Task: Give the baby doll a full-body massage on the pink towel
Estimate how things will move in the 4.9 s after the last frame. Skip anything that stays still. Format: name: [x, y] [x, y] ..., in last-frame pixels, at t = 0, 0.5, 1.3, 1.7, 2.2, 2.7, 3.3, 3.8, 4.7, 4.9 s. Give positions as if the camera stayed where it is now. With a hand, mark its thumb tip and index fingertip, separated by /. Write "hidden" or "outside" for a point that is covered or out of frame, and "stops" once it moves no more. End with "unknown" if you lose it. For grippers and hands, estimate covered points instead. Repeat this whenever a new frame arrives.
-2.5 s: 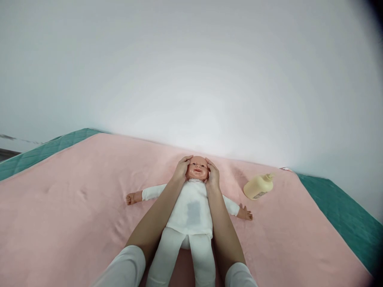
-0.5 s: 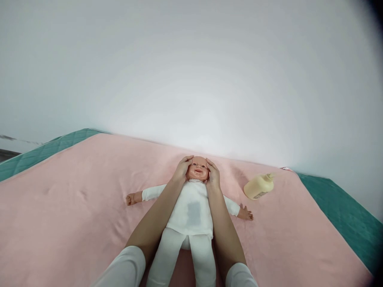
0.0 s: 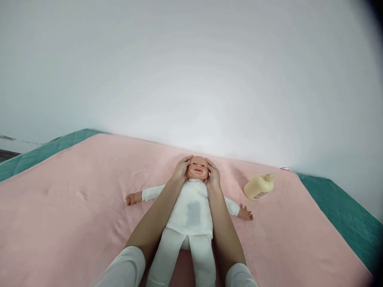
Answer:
left hand: [192, 161]/[193, 156] [193, 155]/[194, 158] [198, 177]/[191, 158] [198, 176]/[194, 158] [197, 174]/[193, 158] [193, 172]/[192, 159] [196, 176]/[193, 158] [197, 175]/[192, 158] [193, 173]/[191, 158] [192, 172]/[190, 158]

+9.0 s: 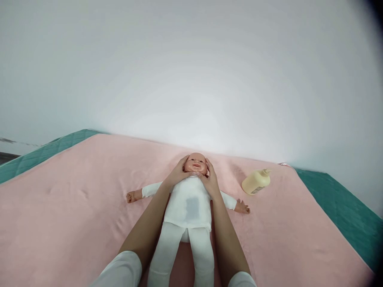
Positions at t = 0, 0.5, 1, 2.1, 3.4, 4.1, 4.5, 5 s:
left hand: [197, 173]/[189, 155] [194, 170]/[189, 155] [190, 169]/[188, 156] [196, 174]/[189, 156] [191, 169]/[188, 156] [188, 165]/[187, 156] [192, 168]/[187, 155] [196, 172]/[189, 155]
right hand: [197, 172]/[206, 158] [200, 171]/[206, 158] [204, 170]/[206, 159] [196, 172]/[206, 158] [204, 170]/[207, 159] [206, 169]/[208, 159] [202, 171]/[207, 158] [196, 172]/[206, 158]

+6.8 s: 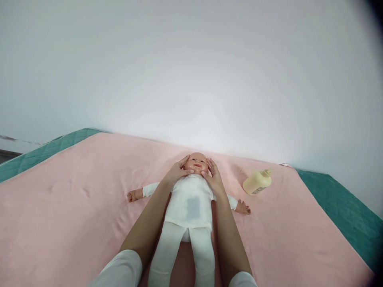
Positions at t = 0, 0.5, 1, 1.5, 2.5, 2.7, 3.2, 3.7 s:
left hand: [195, 170]/[189, 155] [199, 173]/[189, 155] [197, 172]/[190, 155] [194, 169]/[189, 155] [191, 166]/[189, 156] [191, 165]/[189, 156] [190, 165]/[190, 156] [188, 161]/[189, 156]

